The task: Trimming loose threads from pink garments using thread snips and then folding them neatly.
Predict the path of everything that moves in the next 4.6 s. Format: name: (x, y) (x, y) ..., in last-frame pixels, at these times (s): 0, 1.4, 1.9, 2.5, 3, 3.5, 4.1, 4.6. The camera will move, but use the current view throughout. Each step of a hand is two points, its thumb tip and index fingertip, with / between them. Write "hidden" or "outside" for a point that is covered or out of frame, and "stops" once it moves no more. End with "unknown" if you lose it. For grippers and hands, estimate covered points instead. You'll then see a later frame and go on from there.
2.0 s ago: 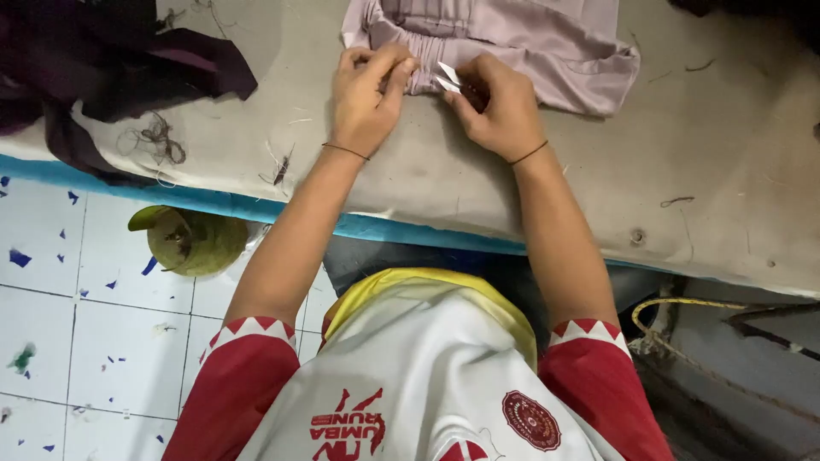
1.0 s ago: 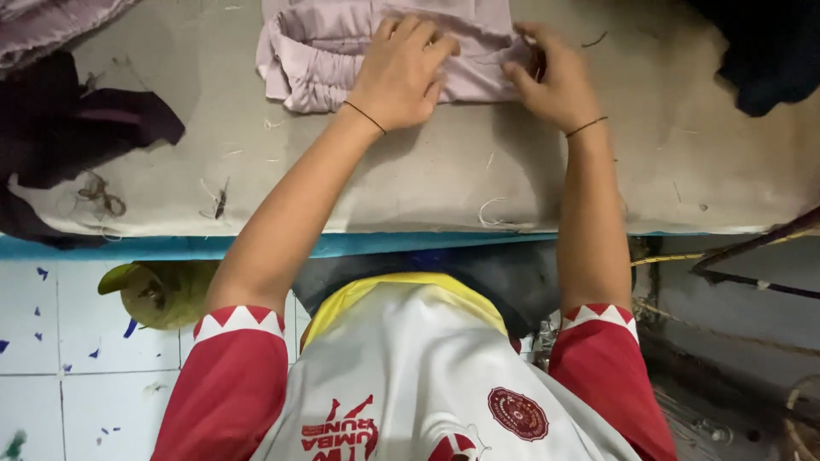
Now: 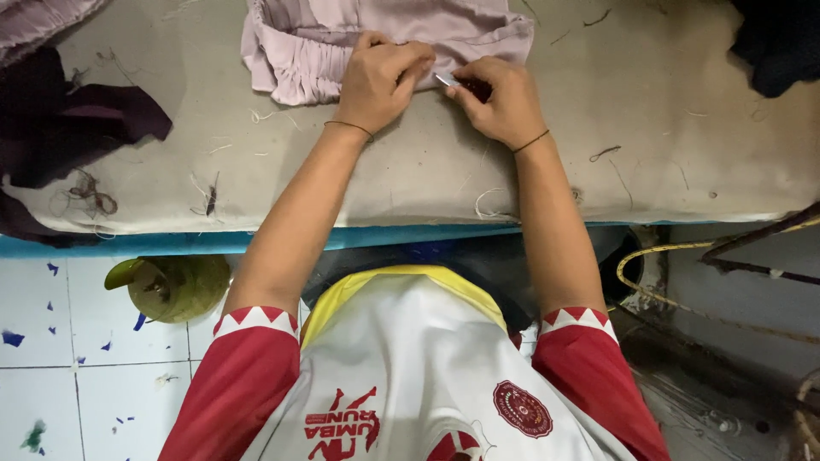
metal thread snips: (459, 85) (542, 68) (533, 122) (532, 117) (508, 96) (565, 65) (548, 136) outside
pink satin trousers: (384, 41) (381, 53) (386, 75) (387, 76) (378, 71) (384, 61) (370, 70) (376, 53)
left hand: (430, 58)/(431, 58) (402, 88)/(411, 86) (392, 161)/(395, 163) (433, 165)/(431, 164) (262, 214)/(265, 228) (331, 101)/(278, 49) (257, 180)/(245, 168) (282, 2)/outside
right hand: (446, 88)/(458, 80) (517, 77)/(508, 44) (534, 133)/(508, 117) (543, 130)/(533, 110) (497, 110)/(494, 72) (503, 82)/(557, 33) (547, 145)/(540, 126) outside

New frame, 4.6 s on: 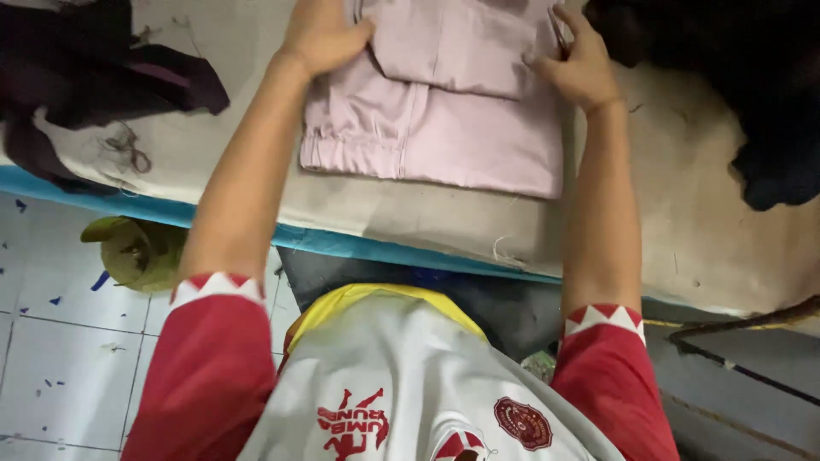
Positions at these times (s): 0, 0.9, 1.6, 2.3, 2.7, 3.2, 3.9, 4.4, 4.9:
metal thread snips: (561, 38) (556, 68) (595, 40) outside outside (555, 119) (529, 24) (577, 9) (592, 73)
pink satin trousers: (436, 90) (444, 74) (445, 65) (449, 57) (439, 7) (446, 78) (437, 88) (432, 81) (414, 109)
left hand: (367, 25)/outside (359, 67)/(366, 52) (360, 22)/outside outside outside (356, 96)/(378, 84) outside outside (293, 42)/(282, 61)
right hand: (529, 62)/(554, 13) (533, 90)/(534, 79) (582, 45)/(561, 65) outside outside (543, 121)/(536, 101) (526, 22)/outside (550, 3)/(575, 29) (569, 63)/(589, 77)

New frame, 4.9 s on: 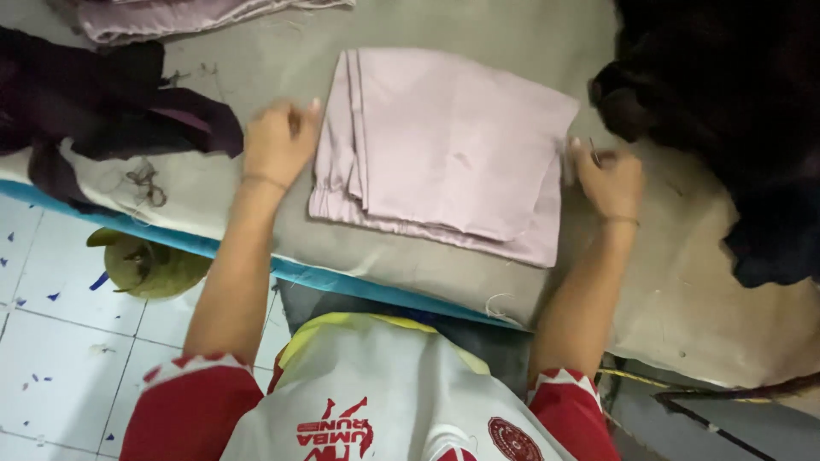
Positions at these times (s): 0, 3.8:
metal thread snips: (596, 155) outside
left hand: (316, 106)/(303, 119) outside
right hand: (575, 144)/(593, 157) outside

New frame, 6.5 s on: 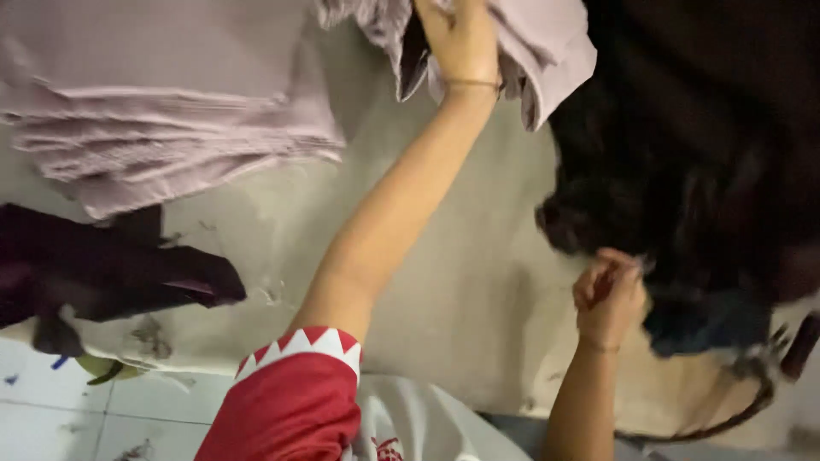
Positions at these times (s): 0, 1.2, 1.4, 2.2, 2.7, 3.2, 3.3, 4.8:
metal thread snips: hidden (588, 266) (588, 265) hidden hidden (506, 447) (512, 442) hidden
stack of folded pink trousers: hidden (548, 224) (535, 242) stops
pink satin trousers: hidden (565, 224) (575, 223) (580, 230) (480, 359) (473, 376) (476, 372) (483, 400)
right hand: (633, 272)/(602, 260) (583, 270)/(581, 270) (548, 272)/(578, 251) (623, 295)/(621, 281) (487, 437)/(487, 418) (488, 440)/(489, 427) (495, 436)/(497, 433) unknown

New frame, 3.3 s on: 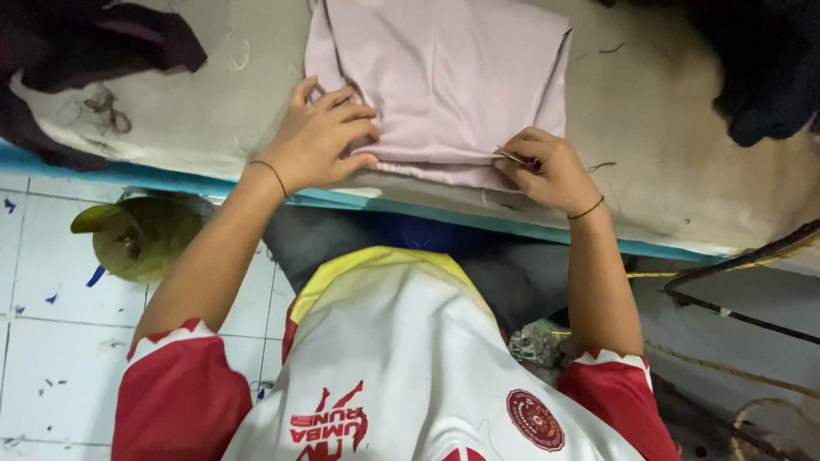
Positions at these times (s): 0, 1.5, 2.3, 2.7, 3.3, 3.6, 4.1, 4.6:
metal thread snips: (519, 159) hidden (555, 151) (560, 123) (550, 62) (545, 28) outside outside
pink satin trousers: (438, 87) (452, 98) (440, 100) (441, 88) (440, 65) (447, 69) (446, 54) (455, 43)
left hand: (377, 160)/(375, 137) (397, 193)/(397, 196) (493, 166)/(499, 143) (480, 149)/(485, 141) (480, 100)/(482, 98) (482, 80)/(484, 78) outside (362, 23)/(378, 17)

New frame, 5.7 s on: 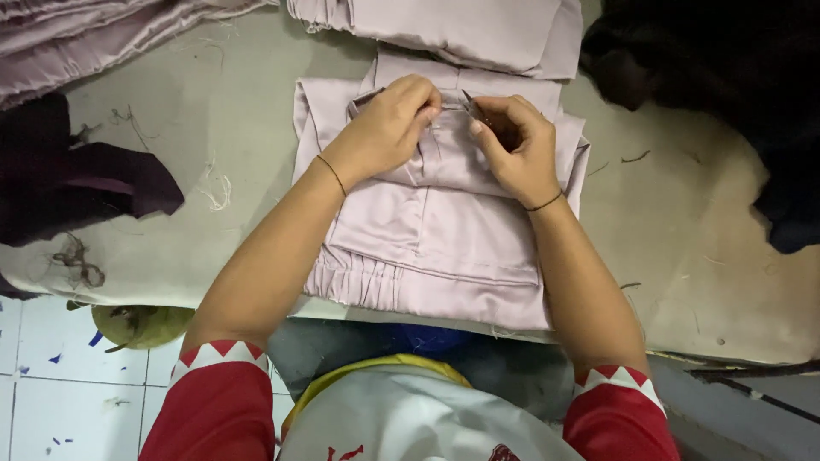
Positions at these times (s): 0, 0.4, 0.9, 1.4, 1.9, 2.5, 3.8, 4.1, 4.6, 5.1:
metal thread snips: (483, 114) (479, 118) (466, 128) (465, 125) (477, 127) (520, 174) (475, 167) (467, 175) (462, 177) (472, 187)
left hand: (430, 111)/(431, 115) (430, 122)/(431, 120) (433, 109)/(435, 107) (409, 80)/(407, 78) (418, 136)/(402, 108) (415, 187)/(406, 185) (437, 168)/(430, 169) (442, 165)/(437, 167) (441, 163)/(437, 164) (374, 156)/(370, 156)
right hand: (474, 122)/(476, 106) (470, 126)/(474, 109) (454, 136)/(457, 124) (455, 132)/(459, 129) (449, 141)/(461, 111) (487, 184)/(482, 181) (474, 178)/(476, 162) (464, 188)/(469, 171) (458, 184)/(465, 178) (470, 199)/(471, 185)

